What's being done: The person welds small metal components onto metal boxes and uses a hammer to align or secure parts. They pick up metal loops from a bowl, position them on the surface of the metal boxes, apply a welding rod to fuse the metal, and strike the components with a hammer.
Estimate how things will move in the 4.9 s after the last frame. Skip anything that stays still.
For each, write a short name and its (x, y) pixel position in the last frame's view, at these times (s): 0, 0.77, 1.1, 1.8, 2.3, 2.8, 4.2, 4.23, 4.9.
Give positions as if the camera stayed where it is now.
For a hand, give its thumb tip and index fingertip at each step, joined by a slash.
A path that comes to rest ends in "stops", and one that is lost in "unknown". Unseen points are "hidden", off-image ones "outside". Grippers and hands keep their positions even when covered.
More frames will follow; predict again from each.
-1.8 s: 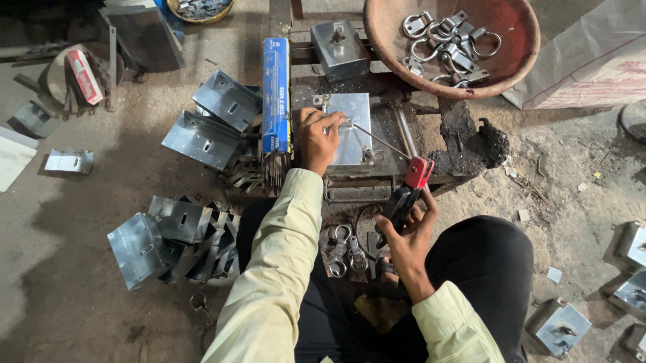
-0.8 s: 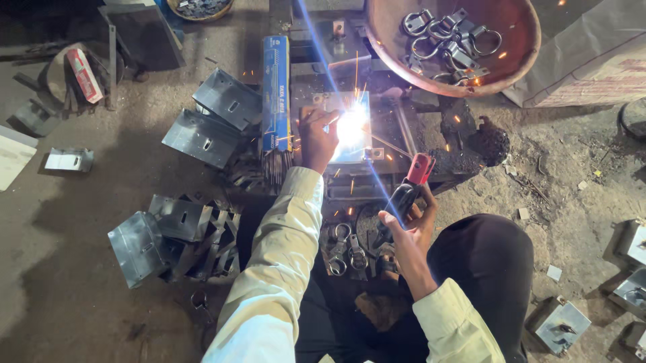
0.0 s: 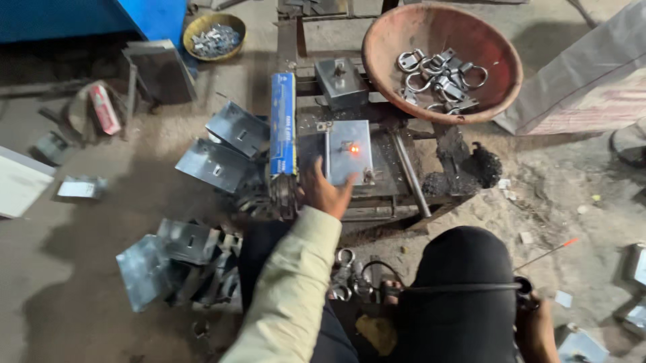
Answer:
galvanized metal latch box: (349, 152) (341, 153) (331, 149) (371, 193) (365, 186) (360, 172) (344, 153) stops
red and black welding electrode holder: (524, 297) hidden hidden hidden hidden hidden (407, 184) (405, 183) (411, 192)
left hand: (362, 174)/(321, 153) (373, 186)/(317, 180) (362, 181)/(306, 180) (322, 220)/(373, 216) (322, 220)/(363, 212) (336, 207)/(321, 153) (360, 284)/(356, 270) (360, 285)/(355, 270) (358, 278)/(356, 263)
right hand: (545, 282)/(532, 278) (501, 272)/(502, 263) (434, 276)/(433, 270) (390, 177)/(407, 117) (566, 282)/(553, 290) (545, 275)/(510, 270) (384, 213)/(422, 183) (383, 213)/(419, 182) (387, 220)/(425, 191)

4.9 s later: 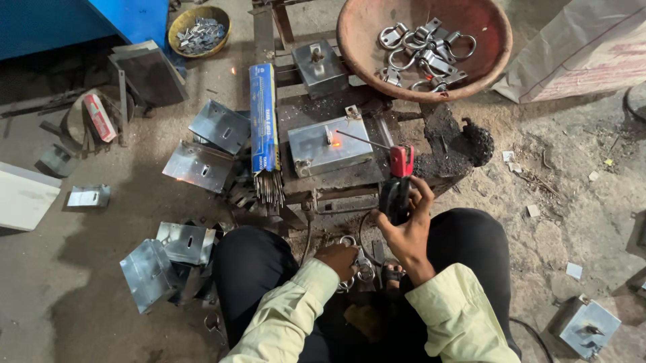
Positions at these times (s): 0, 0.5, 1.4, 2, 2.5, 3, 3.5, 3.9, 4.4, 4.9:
red and black welding electrode holder: (399, 182) (395, 176) (401, 177) (412, 174) (303, 217) (299, 205) (292, 205) (294, 203) (291, 204) (289, 219)
left hand: (357, 270)/(355, 255) (357, 271)/(354, 254) (356, 273)/(353, 256) (358, 271)/(354, 255) (375, 266)/(373, 250) (371, 266)/(368, 250) (360, 273)/(357, 258) (354, 275)/(351, 261) (352, 273)/(350, 259) (357, 267)/(355, 253)
right hand: (376, 212)/(414, 179) (373, 208)/(406, 174) (387, 205)/(414, 174) (392, 197)/(425, 169) (312, 255)/(307, 217) (312, 247)/(297, 206) (302, 247)/(289, 203) (302, 245)/(290, 200) (299, 248)/(288, 201) (307, 248)/(294, 221)

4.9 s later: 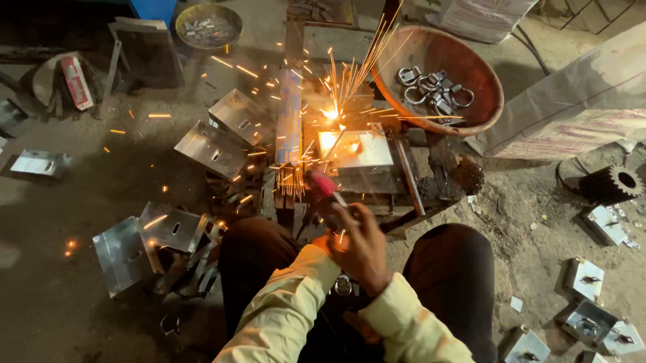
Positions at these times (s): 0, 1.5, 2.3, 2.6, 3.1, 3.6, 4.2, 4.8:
galvanized metal latch box: (355, 149) (345, 150) hidden hidden (576, 267) stops
galvanized metal box with slot: (212, 150) (212, 150) (212, 150) (222, 145) (204, 139) (345, 156) (372, 189) (378, 198)
left hand: (351, 266)/(349, 254) (331, 179)/(308, 128) (310, 152)/(305, 137) (244, 170)/(239, 164) (175, 160)/(183, 161) (320, 168)/(324, 171) (380, 237)/(383, 228) (384, 237)/(388, 236)
right hand: (336, 231)/(340, 201) (502, 289)/(505, 291) (385, 301)/(380, 287) (381, 297)/(379, 284) (380, 298)/(379, 282) (372, 307)/(368, 291) (443, 112)/(459, 104) (436, 123)/(443, 120)

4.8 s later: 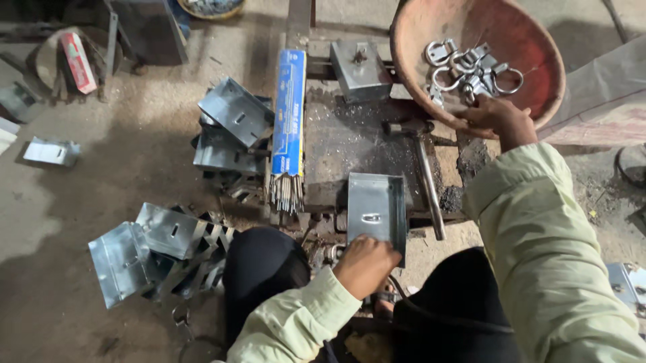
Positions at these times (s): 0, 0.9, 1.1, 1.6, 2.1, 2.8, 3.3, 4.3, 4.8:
galvanized metal box with slot: (376, 217) (371, 222) (372, 211) (372, 211) (376, 205) (376, 202) (376, 198) (376, 199) (379, 206)
ball-peen hammer: (426, 173) (426, 173) (426, 173) (426, 173) (423, 170) (450, 196) (484, 228) (497, 289) (489, 266)
steel ring handle with tab: (474, 96) (393, 207) (381, 212) (372, 216) (375, 219) (380, 211) (380, 209) (379, 207) (376, 217)
left hand: (381, 264)/(386, 263) (395, 222)/(380, 220) (391, 239)/(385, 228) (384, 261)/(377, 232) (365, 245)/(380, 235) (377, 242)/(389, 230) (377, 241)/(386, 231) (375, 240)/(387, 228) (375, 249)/(384, 236)
right hand: (453, 116)/(463, 110) (387, 210)/(384, 184) (380, 215)/(377, 188) (401, 202)/(406, 180) (418, 202)/(420, 199) (472, 324)/(479, 304) (464, 269)/(464, 254) (443, 295)/(455, 273) (462, 304)/(482, 292)

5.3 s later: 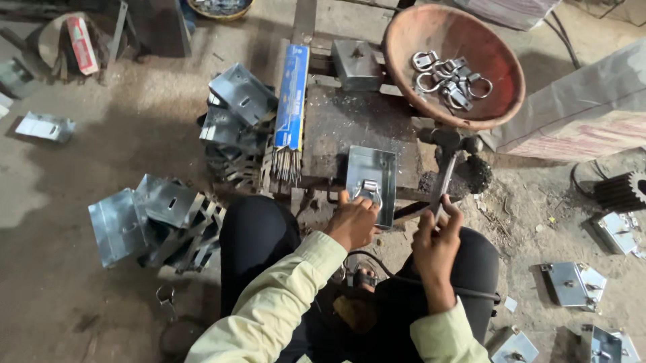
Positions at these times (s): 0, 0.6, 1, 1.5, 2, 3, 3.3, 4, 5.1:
galvanized metal box with slot: (370, 186) (349, 138) (354, 131) (351, 133) (354, 137) (350, 140) (362, 154) (368, 166) (336, 134)
ball-peen hammer: (445, 176) (423, 192) (387, 184) (415, 176) (404, 163) (408, 153) (415, 175) (415, 175) (408, 210)
steel ring handle with tab: (368, 194) (362, 154) (363, 153) (365, 153) (357, 125) (343, 151) (356, 158) (380, 168) (352, 147)
left hand: (368, 227)/(370, 216) (364, 88)/(350, 101) (365, 91)/(351, 109) (350, 93)/(339, 111) (320, 150)/(314, 145) (304, 148)/(321, 139) (316, 162)/(337, 162) (306, 157)/(311, 155) (345, 95)/(343, 86)
right hand: (427, 216)/(441, 203) (408, 229)/(424, 209) (385, 220)/(391, 201) (403, 203)/(420, 184) (401, 184)/(410, 163) (394, 171)/(405, 152) (332, 204)/(342, 168) (403, 171)/(413, 164) (409, 226)/(408, 220)

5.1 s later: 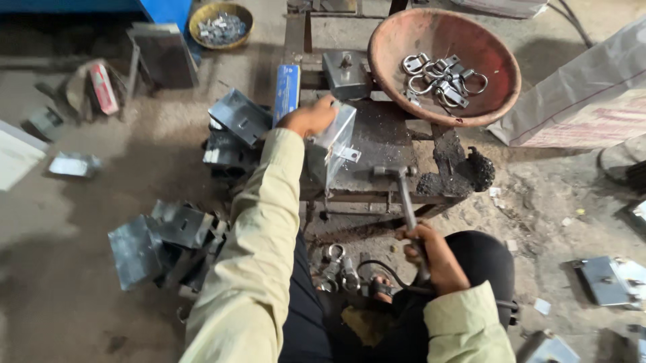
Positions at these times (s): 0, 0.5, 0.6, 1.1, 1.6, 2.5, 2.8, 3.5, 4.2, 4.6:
red and black welding electrode holder: hidden hidden hidden hidden hidden hidden hidden hidden (584, 235) (572, 205)
galvanized metal box with slot: (331, 144) (338, 144) (337, 142) (333, 138) (335, 136) (317, 143) (328, 138) (349, 141) stops
ball-peen hammer: (408, 212) (414, 160) (377, 165) (364, 170) (383, 165) (400, 168) stops
steel ring handle with tab: (348, 154) (353, 153) (352, 152) (347, 147) (351, 150) (339, 152) (329, 124) (349, 139) stops
left hand: (334, 105)/(333, 97) (340, 102)/(340, 97) (340, 102)/(338, 97) (338, 97)/(332, 89) (335, 100)/(329, 91) (311, 108)/(304, 103) (290, 137)/(284, 135) (349, 136)/(346, 129) (347, 134)/(347, 132) (341, 134)/(345, 126)
right hand: (410, 228)/(409, 222) (397, 207)/(414, 176) (372, 206)/(379, 176) (374, 212)/(381, 181) (377, 212)/(389, 182) (398, 185)/(399, 175) (404, 198)/(405, 177) (522, 299)/(491, 306) (583, 252)/(584, 236) (559, 218)/(573, 215)

